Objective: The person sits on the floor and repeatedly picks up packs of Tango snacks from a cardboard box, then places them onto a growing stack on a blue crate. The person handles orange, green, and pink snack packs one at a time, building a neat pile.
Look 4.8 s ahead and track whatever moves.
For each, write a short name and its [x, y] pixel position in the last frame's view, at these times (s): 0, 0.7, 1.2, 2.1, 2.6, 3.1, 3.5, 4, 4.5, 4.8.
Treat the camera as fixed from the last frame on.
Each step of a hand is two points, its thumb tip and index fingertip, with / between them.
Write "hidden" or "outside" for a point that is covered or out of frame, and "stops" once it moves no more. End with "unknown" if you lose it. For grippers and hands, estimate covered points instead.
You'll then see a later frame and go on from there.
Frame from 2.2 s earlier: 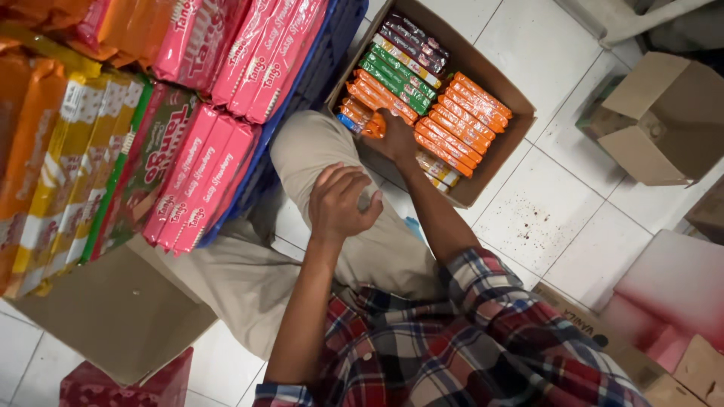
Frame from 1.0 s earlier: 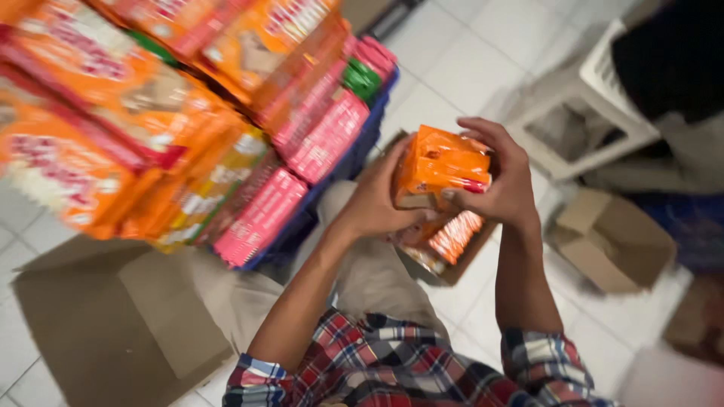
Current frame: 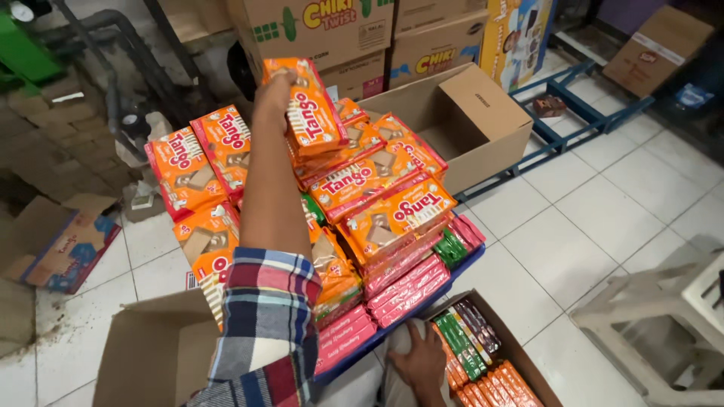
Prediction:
bunch of orange Tango wafer packs: [305, 107] [297, 123] [273, 123] stops
bunch of orange Tango wafer packs: [473, 398] [473, 398] [473, 398] [473, 398] [473, 398] [473, 398] [473, 398] [483, 396] [512, 397] [470, 306]
left hand: [300, 75]/[291, 92] [320, 121]/[302, 94] [315, 126]/[288, 102] [401, 297]/[409, 235] outside outside outside outside outside/[464, 365] [468, 315]/[439, 270]
right hand: [389, 355]/[407, 322] [392, 350]/[410, 318] [393, 346]/[410, 317] [391, 347]/[403, 318] outside outside outside outside/[491, 396] outside/[516, 401] [492, 348]/[482, 326]

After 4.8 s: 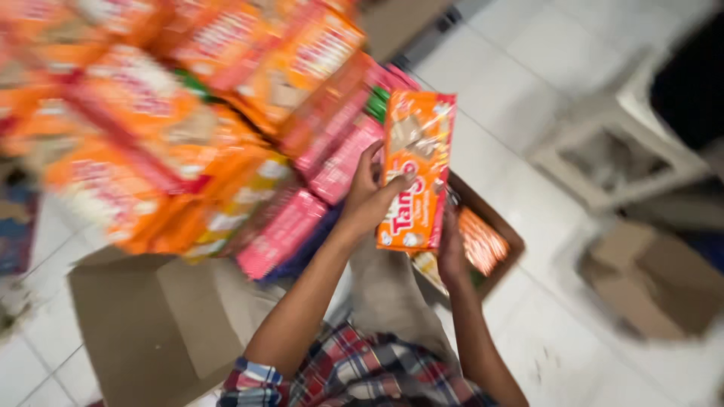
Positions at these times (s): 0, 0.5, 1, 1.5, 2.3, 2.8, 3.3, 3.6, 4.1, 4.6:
bunch of orange Tango wafer packs: [415, 170] outside outside outside outside stops
bunch of orange Tango wafer packs: [416, 231] [416, 231] [416, 231] [416, 231] [416, 231] [416, 231] [416, 231] [416, 231] [401, 218] [449, 231]
left hand: [417, 181]/[385, 146] outside outside [274, 25]/outside [479, 164]/[486, 131] [399, 296]/[400, 288] [400, 285]/[397, 281] [397, 281]/[395, 276] [400, 277]/[398, 270] [411, 255]/[410, 251]
right hand: [449, 209]/[440, 194] [355, 257]/[365, 219] [360, 248]/[368, 214] [359, 247]/[369, 213] [362, 241]/[361, 219] [439, 309]/[447, 302] [410, 252]/[430, 236] [407, 251]/[426, 233] [400, 242]/[409, 209] [455, 249]/[470, 227]

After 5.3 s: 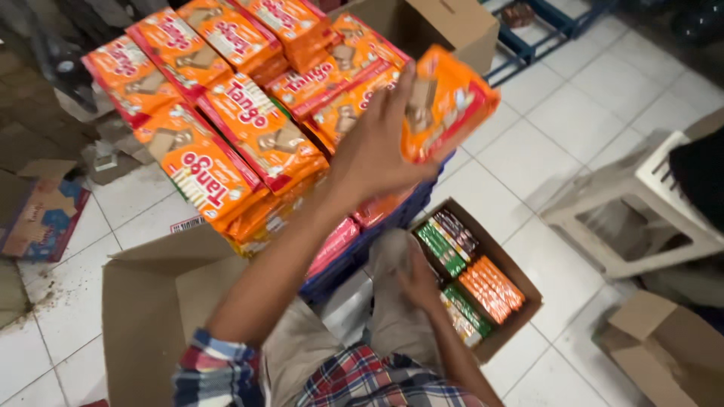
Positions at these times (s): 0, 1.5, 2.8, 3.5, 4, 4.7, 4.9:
bunch of orange Tango wafer packs: [441, 104] outside [294, 71] [296, 82] stops
left hand: [439, 166]/[409, 66] [335, 57]/outside [319, 129]/[338, 115] [350, 142]/[359, 104] [362, 140]/[354, 104] [351, 138]/[351, 104] [358, 141]/[352, 96]
right hand: [393, 270]/[406, 237] [385, 277]/[397, 247] [386, 275]/[397, 246] [383, 277]/[394, 248] [386, 88]/[398, 75] [289, 40]/[294, 21] [301, 39]/[294, 16]

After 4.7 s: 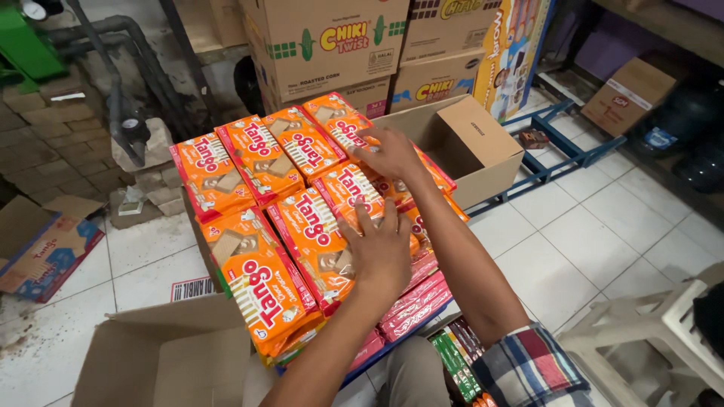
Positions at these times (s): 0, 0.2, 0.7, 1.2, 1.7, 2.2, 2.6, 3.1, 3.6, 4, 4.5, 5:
bunch of green Tango wafer packs: [455, 364] [455, 364] [455, 364] [455, 364] [449, 353] [470, 370] [485, 365] [482, 198] [442, 193] [429, 185] [402, 179] [402, 183]
left hand: [398, 260]/[401, 224] [403, 262]/[403, 217] [451, 401]/[454, 386] outside outside/[431, 404] outside/[437, 398] [500, 381]/[463, 333] [488, 178]/[417, 155] [440, 199]/[401, 170] [460, 247]/[481, 207] [450, 235]/[455, 196] [455, 246]/[459, 209]
right hand: [351, 155]/[357, 138] [362, 156]/[359, 135] [511, 309]/[515, 303] outside [446, 379]/[469, 356] [479, 404]/[487, 383] outside/[503, 377] outside/[419, 377] outside/[427, 376] stops

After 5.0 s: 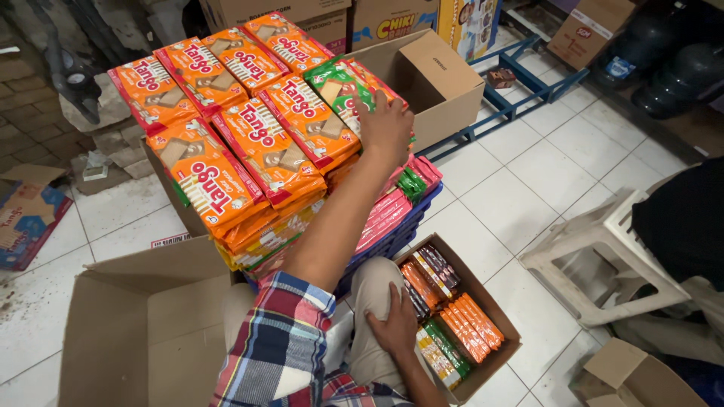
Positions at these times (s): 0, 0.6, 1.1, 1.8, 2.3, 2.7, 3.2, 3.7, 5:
bunch of green Tango wafer packs: [351, 99] [356, 105] [325, 100] stops
bunch of orange Tango wafer packs: [465, 331] [465, 331] [465, 331] [461, 334] [462, 314] [405, 297] [295, 204] [105, 26] [132, 37]
left hand: [404, 155]/[406, 122] [417, 146]/[434, 123] [415, 328]/[411, 315] [424, 318]/[411, 306] [426, 314]/[417, 298] [418, 311]/[389, 254] [322, 249]/[278, 143] [137, 32]/outside [156, 57]/[163, 14]
right hand: [369, 315]/[394, 285] [367, 314]/[391, 284] [439, 340]/[452, 331] [452, 337]/[461, 309] [467, 315]/[489, 300] [442, 298]/[440, 277] [398, 251]/[391, 235] [359, 296]/[373, 263] [357, 287]/[370, 259]

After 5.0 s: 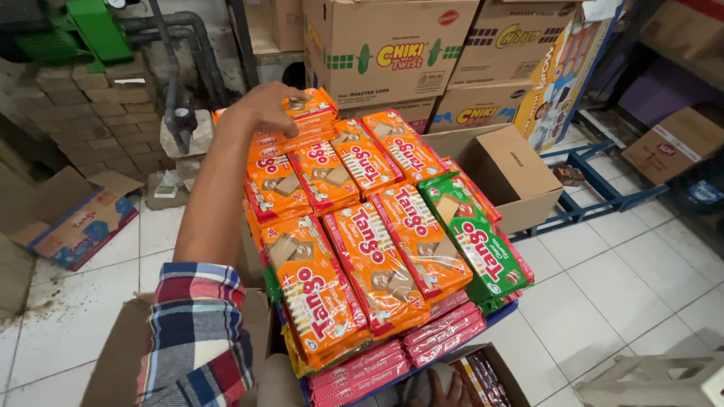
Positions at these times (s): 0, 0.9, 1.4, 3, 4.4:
bunch of orange Tango wafer packs: [283, 122] [296, 163] stops
bunch of orange Tango wafer packs: outside outside outside [429, 351] [291, 118]
left hand: [293, 138]/[307, 100] outside outside outside/[443, 337] [309, 157]/[308, 112]
right hand: [412, 396]/[432, 367] [450, 396]/[460, 382] outside outside/[471, 403] [415, 384]/[420, 367]

